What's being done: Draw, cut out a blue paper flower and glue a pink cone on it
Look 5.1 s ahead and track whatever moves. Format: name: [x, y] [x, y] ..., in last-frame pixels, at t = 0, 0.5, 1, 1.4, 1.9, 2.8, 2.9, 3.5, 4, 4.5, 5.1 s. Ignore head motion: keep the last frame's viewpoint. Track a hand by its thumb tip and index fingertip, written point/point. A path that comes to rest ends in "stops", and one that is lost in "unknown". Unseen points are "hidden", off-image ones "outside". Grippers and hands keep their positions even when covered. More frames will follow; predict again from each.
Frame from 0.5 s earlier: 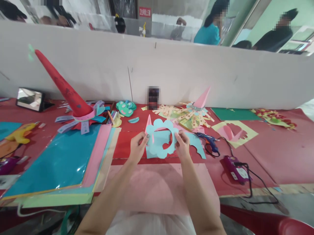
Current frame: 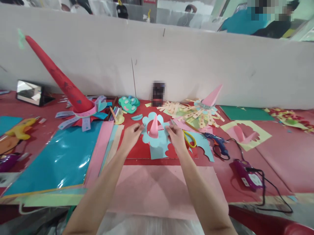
light blue paper flower ring: [154, 129] [153, 143] [157, 146] [157, 147] [154, 146] [154, 146] [154, 146] [155, 145] stops
pink paper cone: [154, 128] [154, 128] [154, 128] [154, 128] [154, 128] [154, 128] [154, 128] [154, 119] [150, 126] [148, 133] [150, 135]
red and yellow handled scissors: [185, 136] [185, 136] [185, 136] [185, 136] [185, 136] [185, 136] [185, 136] [185, 136] [178, 131] [180, 134] [195, 143]
left hand: [143, 125]/[139, 133] [141, 134]/[142, 134] [152, 142]/[151, 132] [152, 143]/[152, 133] [141, 134]/[145, 132] [143, 138]/[144, 135] [144, 139]/[145, 135] [150, 137]/[148, 130] [156, 140]/[152, 127] stops
right hand: [166, 125]/[168, 131] [164, 137]/[165, 139] [165, 139]/[166, 141] [165, 140]/[165, 142] [165, 140]/[165, 142] [165, 140]/[165, 142] [165, 140]/[165, 142] [165, 139]/[165, 141] [181, 134]/[180, 130] [183, 139]/[186, 135] [196, 146]/[196, 139]

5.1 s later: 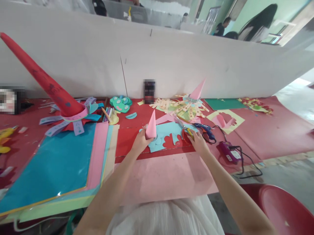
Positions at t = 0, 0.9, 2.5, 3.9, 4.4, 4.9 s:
pink paper cone: [152, 127] [151, 127] [152, 127] [153, 129] [145, 104] [141, 90]
red and yellow handled scissors: [188, 133] [190, 140] [190, 140] [188, 133] hidden hidden
light blue paper offcut: [164, 134] [165, 133] [178, 117] [175, 116] stops
left hand: [153, 137]/[148, 124] [153, 137]/[149, 125] [153, 138]/[150, 126] [155, 137]/[151, 125] [151, 108]/[145, 104] [146, 91]/[143, 92]
right hand: [189, 135]/[188, 130] [175, 126]/[177, 129] [192, 120]/[192, 122] [192, 141]/[193, 137] unknown

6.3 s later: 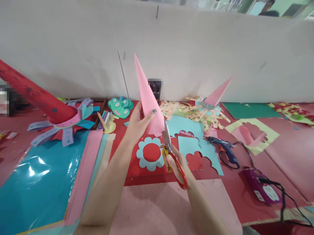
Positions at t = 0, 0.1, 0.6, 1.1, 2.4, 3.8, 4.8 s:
pink paper cone: [149, 101] [149, 101] [151, 102] [151, 103] [138, 101] [147, 105] [146, 104]
left hand: [155, 109]/[151, 102] [156, 109]/[152, 103] [158, 111]/[154, 105] [157, 110]/[154, 104] [145, 103]/[143, 97] [152, 111]/[152, 101] [151, 110]/[151, 101]
right hand: [167, 154]/[160, 149] [167, 154]/[161, 149] [168, 153]/[161, 150] [167, 153]/[162, 151] [163, 160]/[156, 153] [168, 157]/[159, 151] [166, 158]/[160, 154]

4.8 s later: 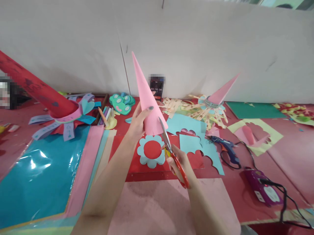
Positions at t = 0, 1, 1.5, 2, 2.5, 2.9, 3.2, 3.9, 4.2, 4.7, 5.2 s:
pink paper cone: [148, 100] [139, 99] [148, 101] [150, 101] [150, 101] [149, 101] [149, 100] [143, 101] [135, 100] [149, 102] [148, 102]
left hand: [154, 106]/[153, 97] [140, 95]/[137, 88] [152, 102]/[150, 95] [155, 104]/[154, 96] [154, 103]/[154, 96] [152, 103]/[153, 95] [154, 103]/[153, 94] [151, 100]/[142, 92] [137, 94]/[135, 91] [153, 101]/[150, 96] [153, 101]/[150, 96]
right hand: [167, 156]/[161, 151] [159, 160]/[158, 149] [166, 156]/[161, 148] [166, 154]/[161, 147] [165, 157]/[160, 149] [164, 156]/[160, 150] [163, 156]/[160, 150] [161, 160]/[157, 147] [161, 161]/[156, 149] [164, 156]/[158, 147] [165, 156]/[159, 147]

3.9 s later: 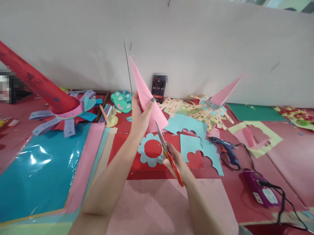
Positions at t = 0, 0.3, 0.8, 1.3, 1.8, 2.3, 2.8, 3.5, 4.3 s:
pink paper cone: [146, 99] [138, 98] [152, 100] [152, 100] [151, 100] [151, 100] [146, 98] [126, 96] [152, 100]
left hand: [154, 98]/[145, 90] [141, 92]/[139, 89] [156, 99]/[153, 95] [156, 99]/[153, 95] [155, 99]/[153, 95] [155, 99]/[152, 95] [156, 98]/[149, 99] [127, 88]/[124, 86] [158, 100]/[155, 98]

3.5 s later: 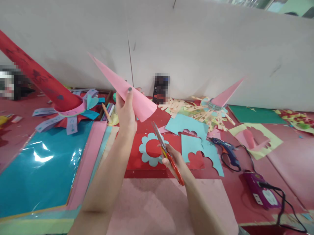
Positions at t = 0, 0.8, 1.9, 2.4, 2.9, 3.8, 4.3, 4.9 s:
pink paper cone: [130, 95] [155, 100] [155, 99] [154, 100] [142, 98] [154, 99] stops
red and yellow handled scissors: [166, 152] [172, 151] [172, 150] [172, 150] [167, 152] [172, 150] stops
left hand: [131, 87]/[129, 85] [162, 100]/[159, 97] [161, 100]/[159, 98] [161, 99]/[158, 99] [144, 91]/[142, 94] [160, 98]/[159, 95] stops
right hand: [162, 158]/[158, 149] [168, 153]/[162, 145] [167, 152]/[163, 146] [164, 154]/[163, 147] [164, 160]/[157, 148] [167, 154]/[162, 144] [165, 153]/[162, 145] [167, 152]/[163, 145]

